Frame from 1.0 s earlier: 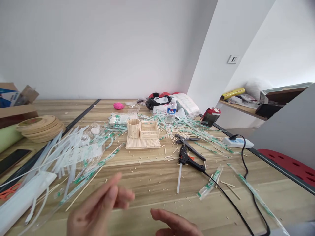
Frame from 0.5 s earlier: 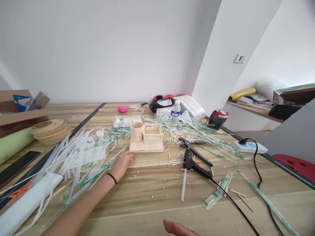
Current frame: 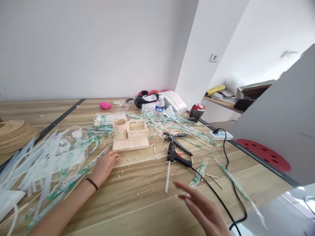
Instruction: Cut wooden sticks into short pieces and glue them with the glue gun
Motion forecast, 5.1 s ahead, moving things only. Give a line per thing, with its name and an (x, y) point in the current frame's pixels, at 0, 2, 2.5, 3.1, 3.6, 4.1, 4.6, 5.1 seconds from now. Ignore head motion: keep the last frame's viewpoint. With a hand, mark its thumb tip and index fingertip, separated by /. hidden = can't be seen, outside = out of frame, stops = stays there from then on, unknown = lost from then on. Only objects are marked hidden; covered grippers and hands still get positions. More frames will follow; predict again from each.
black hot glue gun: (174, 154) hidden hidden (163, 190) (154, 194) (153, 194) (171, 189) (203, 190)
short wooden stick: hidden hidden hidden (160, 184) (149, 189) (149, 189) (166, 183) (200, 184)
left hand: (121, 157)/(122, 160) (131, 187)/(130, 193) (130, 188)/(130, 193) (132, 189)/(132, 194) (132, 190)/(133, 194) (132, 190)/(133, 194) (130, 186)/(129, 190) (131, 187)/(131, 189)

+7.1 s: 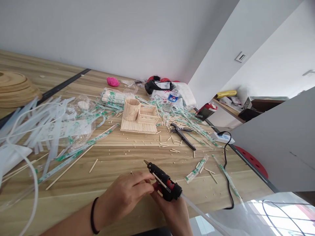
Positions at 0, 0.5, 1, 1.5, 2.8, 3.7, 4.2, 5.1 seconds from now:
black hot glue gun: (165, 183) (174, 175) (158, 168) (154, 150) (152, 154) (155, 162) stops
tiny wooden piece: hidden hidden hidden (153, 202) (156, 207) (157, 211) stops
short wooden stick: (161, 183) (175, 171) (157, 163) (153, 144) (153, 153) hidden hidden hidden
left hand: (150, 189)/(161, 192) (159, 198)/(156, 199) (166, 225)/(163, 225) (156, 199)/(152, 201) (158, 203)/(156, 207) (161, 211)/(160, 213) (161, 215)/(159, 213) (163, 215)/(160, 214)
right hand: (151, 184)/(152, 187) (162, 174)/(160, 165) (153, 172)/(148, 166) (192, 171)/(187, 169) (205, 160)/(206, 147) (175, 152)/(172, 157) (189, 156)/(191, 152) (194, 160)/(189, 163)

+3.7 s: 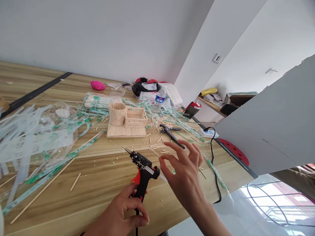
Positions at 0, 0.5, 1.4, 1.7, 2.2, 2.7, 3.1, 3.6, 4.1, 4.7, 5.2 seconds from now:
tiny wooden piece: (148, 223) (148, 223) (149, 224) (149, 224) (149, 224) (149, 223) (149, 223) (149, 223) (149, 223) (147, 216) (147, 216)
left hand: (152, 222)/(151, 224) (152, 226)/(150, 224) (153, 226)/(151, 225) (153, 224)/(151, 224) (153, 224)/(151, 224) (154, 222)/(152, 223) (154, 225)/(153, 223) (153, 223)/(151, 223) (152, 224)/(151, 225) (152, 215)/(150, 216) (150, 212)/(149, 215)
right hand: (162, 156)/(160, 161) (176, 159)/(178, 153) (181, 162)/(177, 165) (183, 165)/(188, 159) (183, 166)/(188, 165) (181, 172)/(184, 163) (180, 172)/(182, 171) (200, 156)/(175, 145) (205, 132)/(191, 130) (199, 150)/(184, 136) (178, 169)/(162, 159)

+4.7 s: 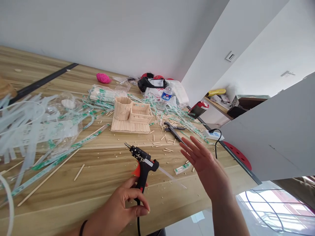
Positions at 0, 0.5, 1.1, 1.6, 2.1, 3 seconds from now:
right hand: (208, 151)/(192, 136) (183, 169)/(167, 158) (199, 153)/(200, 144) (180, 169)/(161, 172) (225, 143)/(215, 133) (169, 176)/(163, 165)

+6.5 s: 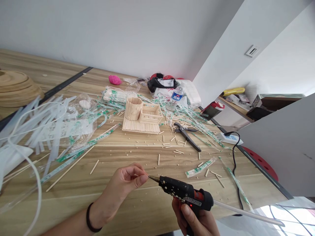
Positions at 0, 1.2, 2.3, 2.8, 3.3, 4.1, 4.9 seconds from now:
tiny wooden piece: (148, 176) (141, 164) (124, 146) (127, 148) (130, 151) (135, 157) (136, 162)
tiny wooden piece: hidden hidden hidden hidden hidden (151, 147) (139, 163)
left hand: (150, 175)/(145, 183) (142, 164)/(140, 167) (125, 146)/(124, 146) (128, 149)/(127, 148) (131, 152)/(130, 151) (136, 156)/(135, 161) (137, 160)/(136, 163)

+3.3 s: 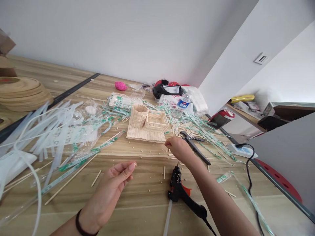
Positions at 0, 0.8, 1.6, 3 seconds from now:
tiny wooden piece: (135, 164) (140, 171) (142, 178) (143, 177)
tiny wooden piece: hidden (157, 159) (144, 180) (145, 178)
left hand: (136, 165)/(134, 164) (141, 170)/(140, 176) (142, 176)/(141, 179) (144, 174)/(144, 177)
right hand: (163, 146)/(163, 143) (158, 159)/(157, 161) (146, 180)/(144, 181) (146, 180)/(144, 179)

